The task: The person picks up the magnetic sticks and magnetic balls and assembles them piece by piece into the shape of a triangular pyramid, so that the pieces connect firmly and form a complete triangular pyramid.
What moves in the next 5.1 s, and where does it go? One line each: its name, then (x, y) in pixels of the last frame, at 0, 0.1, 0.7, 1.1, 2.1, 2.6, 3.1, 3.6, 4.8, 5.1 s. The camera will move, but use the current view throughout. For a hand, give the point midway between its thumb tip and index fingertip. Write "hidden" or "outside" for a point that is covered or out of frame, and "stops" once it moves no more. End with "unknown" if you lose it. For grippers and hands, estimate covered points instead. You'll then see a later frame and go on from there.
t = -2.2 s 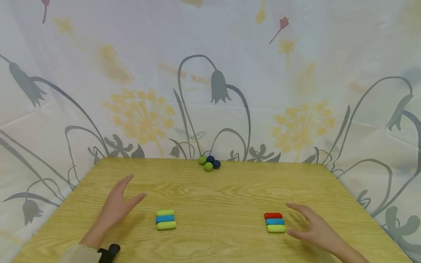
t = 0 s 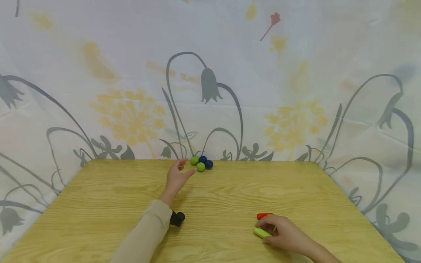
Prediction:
yellow-green magnetic stick: (262, 233) (260, 232) (252, 228) (249, 227) (239, 224) (233, 226) (230, 228) stops
green magnetic ball: (201, 167) (201, 167) (201, 167) (205, 173) (217, 211) (217, 222) (216, 225) stops
left hand: (194, 164) (196, 164) (206, 166) (209, 174) (221, 211) (220, 223) (220, 224) (213, 219) (168, 221) (159, 229)
right hand: (259, 232) (257, 231) (249, 228) (246, 227) (236, 223) (232, 225) (229, 228) stops

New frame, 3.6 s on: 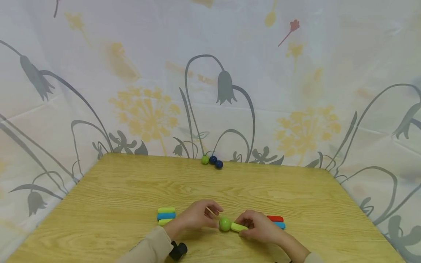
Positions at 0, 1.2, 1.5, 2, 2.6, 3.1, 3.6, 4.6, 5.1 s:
yellow-green magnetic stick: (239, 228) (239, 228) (238, 229) (238, 228) (236, 228) (234, 227) (234, 225) (224, 225) (224, 228)
green magnetic ball: (225, 224) (224, 224) (224, 225) (224, 225) (223, 224) (221, 221) (221, 220) (212, 236) (211, 236)
yellow-green magnetic stick: (165, 222) (165, 222) (167, 222) (171, 224) (189, 224) (203, 227) (212, 231) (220, 251) (217, 251)
left hand: (222, 217) (179, 216) (170, 223) (173, 226) (191, 227) (207, 230) (216, 234) (220, 242) (217, 242)
right hand: (238, 228) (238, 229) (238, 230) (238, 230) (238, 230) (237, 231) (238, 229) (229, 219) (229, 196)

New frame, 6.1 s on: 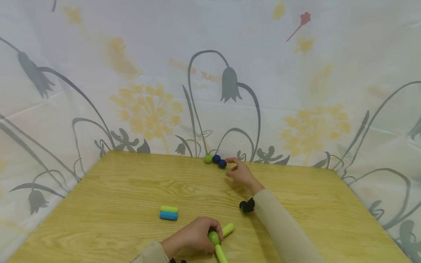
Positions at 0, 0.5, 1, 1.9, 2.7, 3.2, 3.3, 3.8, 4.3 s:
yellow-green magnetic stick: (221, 254) (221, 253) (224, 255) (227, 252) (231, 249) stops
dark blue magnetic ball: (222, 164) (228, 175) (234, 193) (241, 224) (238, 220) stops
light blue magnetic stick: (284, 228) (284, 228) (284, 228) (284, 228) (284, 228) (280, 232) (278, 235) (267, 234) (251, 229)
right hand: (227, 166) (225, 173) (230, 195) (238, 226) (272, 224) (278, 231) (277, 233) (266, 230) (253, 227)

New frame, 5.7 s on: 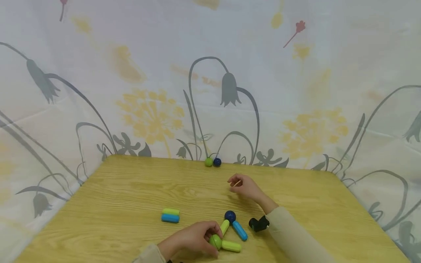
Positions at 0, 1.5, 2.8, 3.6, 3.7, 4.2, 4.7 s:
dark blue magnetic ball: (217, 162) (218, 172) (245, 226) (247, 248) (247, 248) (248, 243) (247, 242)
right hand: (231, 185) (221, 171) (244, 226) (246, 250) (246, 249) (248, 244) (263, 227)

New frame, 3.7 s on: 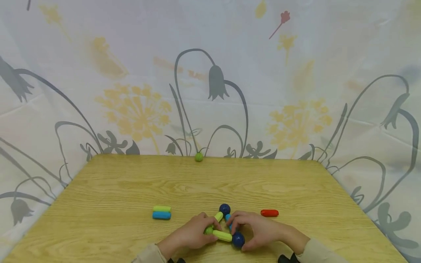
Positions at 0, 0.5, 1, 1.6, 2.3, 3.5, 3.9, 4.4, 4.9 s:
red magnetic stick: (270, 213) (270, 213) (270, 213) (269, 213) (260, 209) (221, 202) (220, 202) (221, 203) (223, 205)
left hand: (220, 234) (219, 235) (216, 236) (216, 236) (216, 236) (216, 236) (207, 227) (168, 201) (167, 206)
right hand: (237, 241) (239, 236) (253, 218) (267, 213) (258, 209) (221, 202) (221, 206) stops

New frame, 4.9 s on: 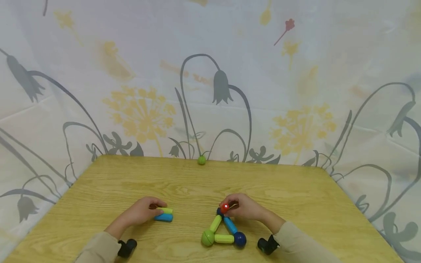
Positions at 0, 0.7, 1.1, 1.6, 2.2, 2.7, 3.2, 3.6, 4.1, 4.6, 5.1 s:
yellow-green magnetic stick: (165, 210) (171, 196) (191, 198) (212, 212) (235, 229) stops
light blue magnetic stick: (164, 218) (164, 218) (164, 218) (164, 218) (164, 218) (164, 218) (164, 218) (166, 223) (187, 218) (211, 224) (217, 223)
left hand: (169, 208) (172, 195) (195, 199) (216, 211) (237, 226) (225, 222) (187, 217) (169, 224) (189, 219) (212, 225) (219, 226)

